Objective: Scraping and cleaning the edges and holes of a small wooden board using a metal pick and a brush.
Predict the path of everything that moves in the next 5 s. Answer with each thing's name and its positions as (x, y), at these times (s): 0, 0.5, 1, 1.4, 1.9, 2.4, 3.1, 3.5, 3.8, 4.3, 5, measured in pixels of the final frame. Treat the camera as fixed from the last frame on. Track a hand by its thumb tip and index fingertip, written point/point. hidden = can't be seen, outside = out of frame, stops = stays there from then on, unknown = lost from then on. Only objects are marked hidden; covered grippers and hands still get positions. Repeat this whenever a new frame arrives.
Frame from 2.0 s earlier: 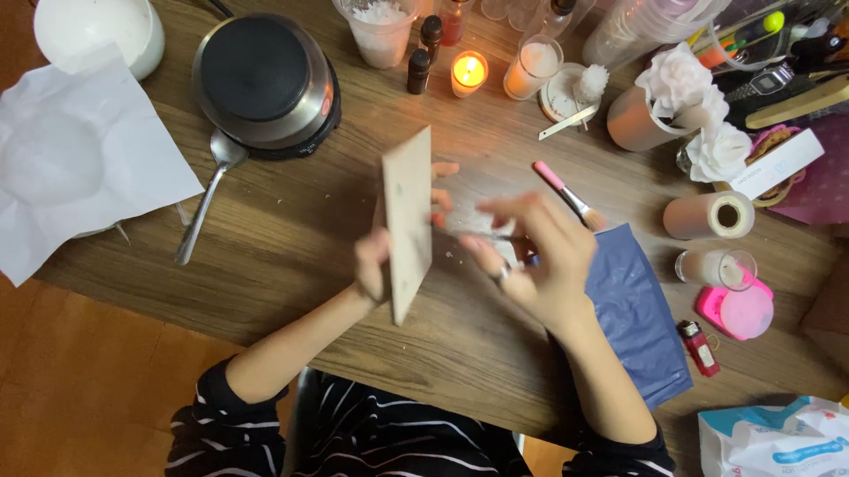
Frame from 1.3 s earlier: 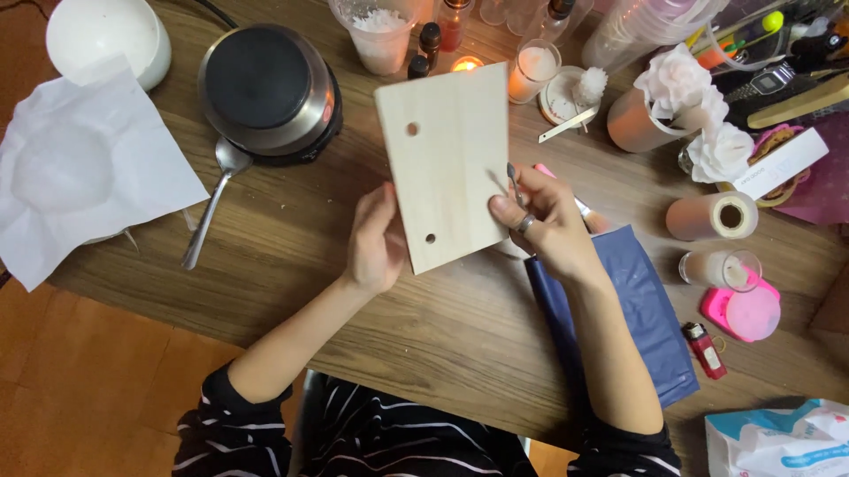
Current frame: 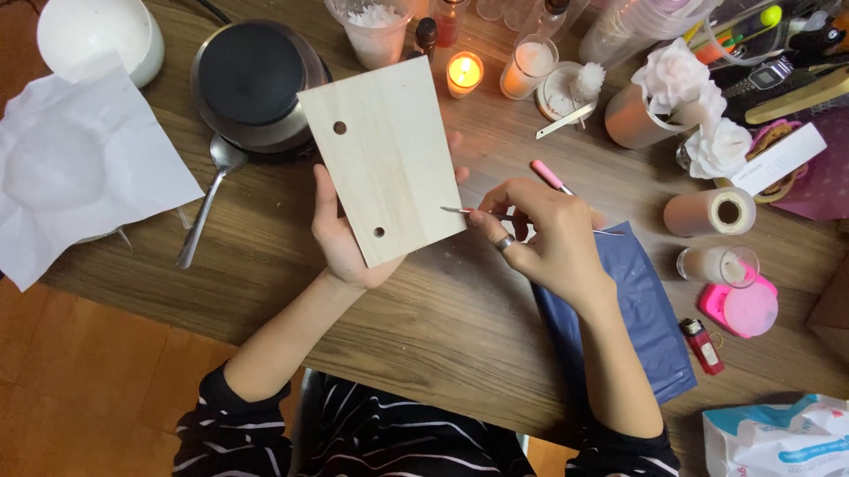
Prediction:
small wooden board with two holes: (386, 160) (381, 160) (380, 163) (381, 163) (382, 166) (381, 165) (383, 168) (387, 170) (383, 169) (384, 169) (409, 182)
double-ended metal pick: (528, 221) (518, 220) (522, 222) (523, 228) (527, 225) (526, 224) (529, 226) (534, 227) (536, 230) (539, 231) (565, 215)
left hand: (319, 150)/(392, 110) (308, 164)/(411, 110) (311, 170)/(408, 112) (315, 171)/(414, 116) (316, 172)/(412, 114) (313, 170)/(413, 116) (317, 174)/(414, 116) (323, 176)/(419, 123) (319, 174)/(415, 119) (318, 174)/(414, 118) (341, 178)/(449, 139)
right hand: (476, 217)/(483, 215) (464, 215)/(479, 225) (465, 217)/(480, 229) (465, 220)/(478, 232) (468, 213)/(482, 226) (466, 216)/(479, 229) (471, 214)/(485, 230) (473, 215)/(493, 232) (473, 220)/(497, 236) (474, 220)/(500, 237) (503, 193)/(519, 213)

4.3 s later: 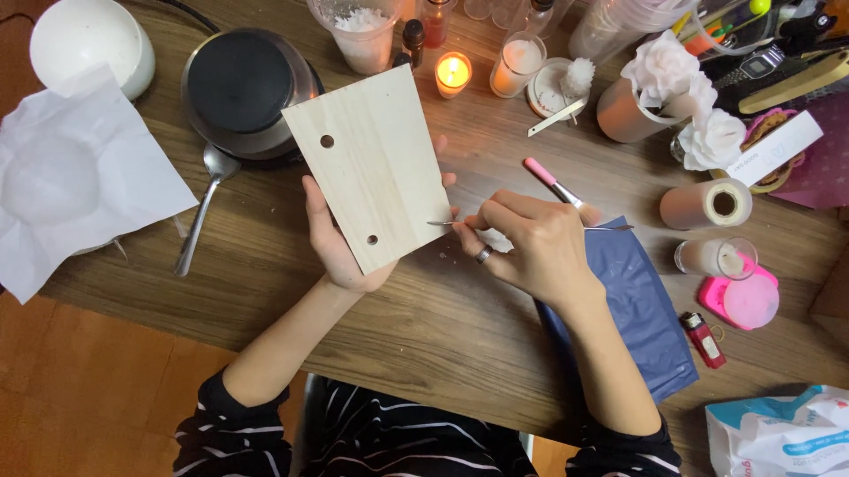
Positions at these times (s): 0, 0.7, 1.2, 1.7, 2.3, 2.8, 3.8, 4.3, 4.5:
small wooden board with two holes: (371, 168) (396, 181) stops
double-ended metal pick: (529, 225) (554, 209) (554, 213) (553, 209) (554, 210) (559, 209) (542, 222) stops
left hand: (304, 175)/(401, 116) (327, 178)/(436, 136) (338, 180)/(442, 144) (327, 176)/(439, 141) (331, 175)/(438, 141) (332, 174)/(444, 147) (351, 173)/(441, 147) (348, 172)/(437, 144) (346, 173)/(435, 142)
right hand: (465, 216)/(491, 232) (492, 188)/(508, 207) (490, 195)/(508, 214) (489, 189)/(504, 208) (486, 192)/(504, 207) (495, 190)/(509, 209) (480, 231)/(500, 242) stops

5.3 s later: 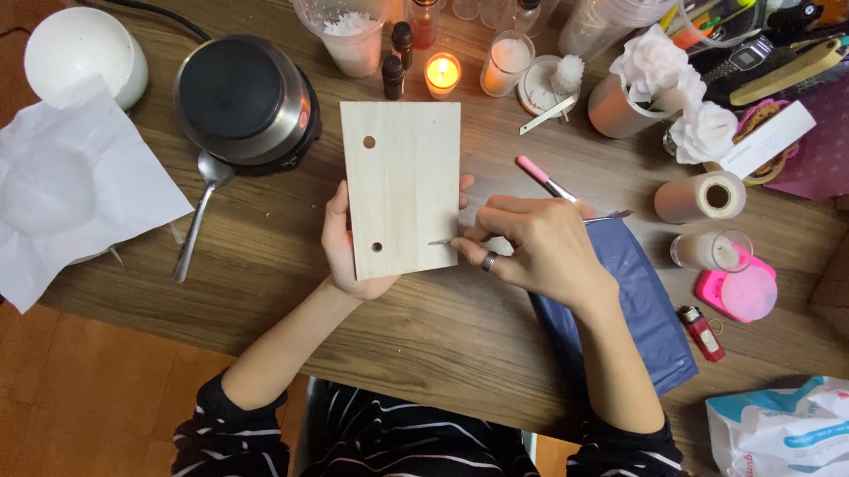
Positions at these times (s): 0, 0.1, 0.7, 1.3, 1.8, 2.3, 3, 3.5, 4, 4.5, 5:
small wooden board with two holes: (402, 188) (401, 188) (410, 174) (385, 163) (387, 166) (395, 170) (423, 189) (427, 193) stops
double-ended metal pick: (529, 228) (529, 224) (532, 211) (506, 221) (509, 225) (508, 225) (520, 219) (522, 212) (516, 214) (522, 211) (510, 220)
left hand: (349, 168)/(406, 144) (348, 169)/(406, 143) (365, 172)/(396, 153) (364, 172)/(383, 179) (357, 171)/(367, 154) (368, 176)/(390, 180) (386, 200)/(414, 168) (407, 223)/(416, 175) (407, 226)/(420, 185) (407, 239)/(418, 205) (389, 225)/(413, 161)
right hand: (462, 240)/(485, 243) (459, 234)/(480, 239) (464, 207)/(473, 207) (446, 209)/(457, 216) (447, 211)/(461, 223) (445, 216)/(461, 228) (456, 210)/(469, 218) (460, 197)/(471, 205) (454, 205)/(470, 215) (461, 199)/(476, 208) (451, 217)/(466, 222)

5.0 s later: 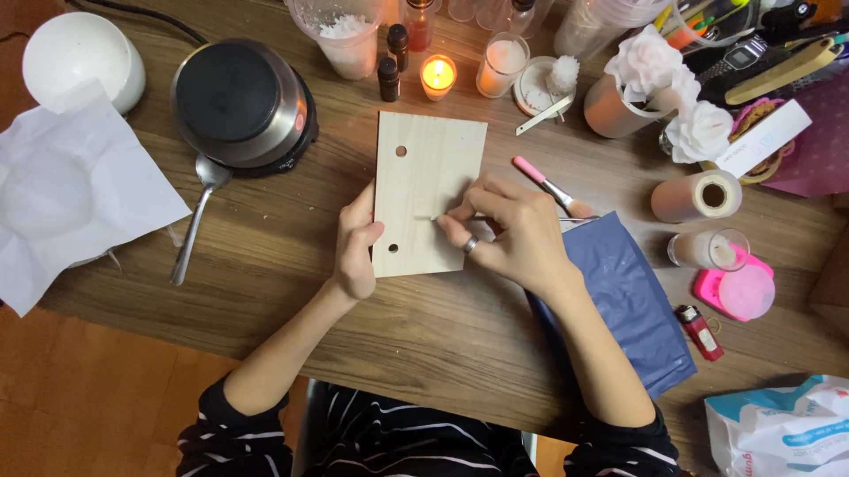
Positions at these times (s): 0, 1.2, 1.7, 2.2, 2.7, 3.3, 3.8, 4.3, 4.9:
small wooden board with two holes: (426, 195) (431, 200) (435, 203) (441, 211) (451, 218) (452, 220) (450, 215) (453, 190) (460, 197)
double-ended metal pick: (504, 219) (484, 230) (479, 237) (484, 235) (486, 240) (494, 228) (490, 233) (499, 230) (502, 226)
left hand: (383, 225)/(408, 161) (370, 204)/(431, 190) (371, 210)/(431, 209) (377, 221)/(437, 216) (385, 225)/(437, 227) (376, 224)/(430, 238) (381, 220)/(433, 229) (437, 243)/(442, 195) (439, 251)/(447, 205)
right hand: (446, 217)/(461, 221) (423, 228)/(436, 230) (419, 238)/(431, 240) (425, 231)/(438, 235) (421, 249)/(436, 252) (428, 223)/(444, 226) (427, 230)/(442, 234) (436, 233)/(453, 236) (440, 229)/(457, 232)

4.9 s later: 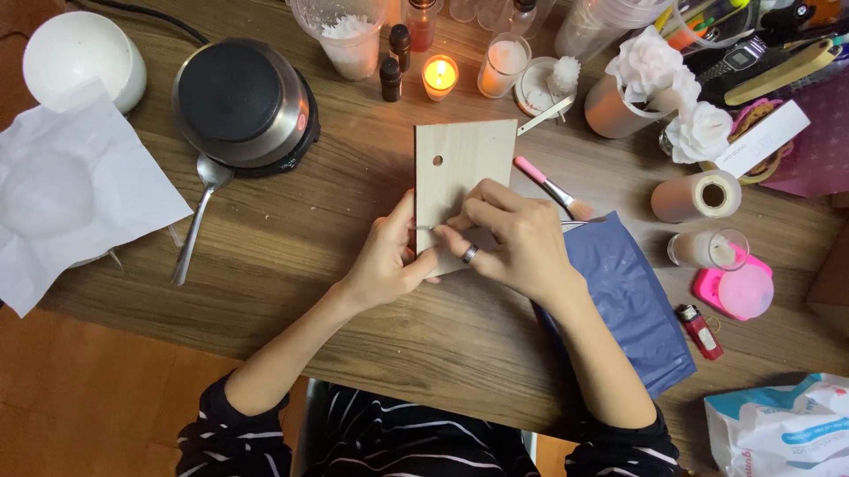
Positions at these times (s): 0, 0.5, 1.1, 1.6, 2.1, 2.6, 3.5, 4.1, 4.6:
small wooden board with two holes: (463, 196) (481, 226) (437, 174) (420, 183) (423, 192) (424, 193) (421, 189) (455, 220) (453, 218)
double-ended metal pick: (505, 225) (541, 203) (520, 212) (517, 211) (512, 219) (513, 216) (509, 221) (535, 201) (529, 204)
left hand: (442, 249)/(450, 204) (450, 276)/(466, 216) (424, 233)/(411, 165) (396, 214)/(395, 166) (434, 240)/(418, 177) (436, 238)/(429, 184) (432, 236)/(427, 189) (456, 265)/(462, 230) (455, 262)/(462, 228)
right hand: (443, 228)/(461, 231) (480, 181)/(503, 199) (461, 198)/(475, 201) (457, 198)/(469, 202) (449, 205)/(464, 209) (454, 196)/(471, 205) (448, 205)/(463, 210) (484, 174)/(499, 189) (479, 175)/(492, 191)

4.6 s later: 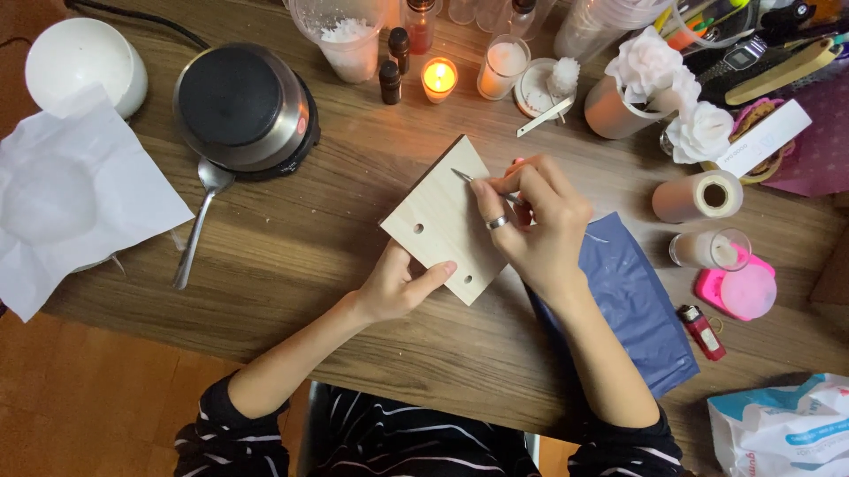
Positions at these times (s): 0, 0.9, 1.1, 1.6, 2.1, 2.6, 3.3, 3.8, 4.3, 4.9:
small wooden board with two holes: (452, 220) (455, 226) (452, 225) (449, 225) (450, 228) (447, 229) (438, 237) (442, 243) (478, 247) (465, 231)
double-ended metal pick: (528, 207) (531, 210) (534, 206) (534, 209) (537, 214) (535, 216) (541, 223) (540, 230) (530, 227) (495, 239)
left hand: (455, 264)/(461, 230) (452, 270)/(462, 233) (451, 271)/(458, 232) (448, 272)/(454, 234) (451, 269)/(460, 235) (448, 268)/(457, 235) (441, 281)/(449, 249) (448, 287)/(455, 257) (417, 238)/(444, 187) (428, 241)/(432, 196)
right hand: (477, 178)/(491, 193) (479, 187)/(489, 159) (481, 184)/(490, 156) (479, 188)/(488, 160) (472, 203)/(484, 160) (477, 196)/(487, 170) (474, 209)/(479, 184) (473, 208)/(478, 190) (458, 225)/(452, 198) (433, 245)/(430, 210)

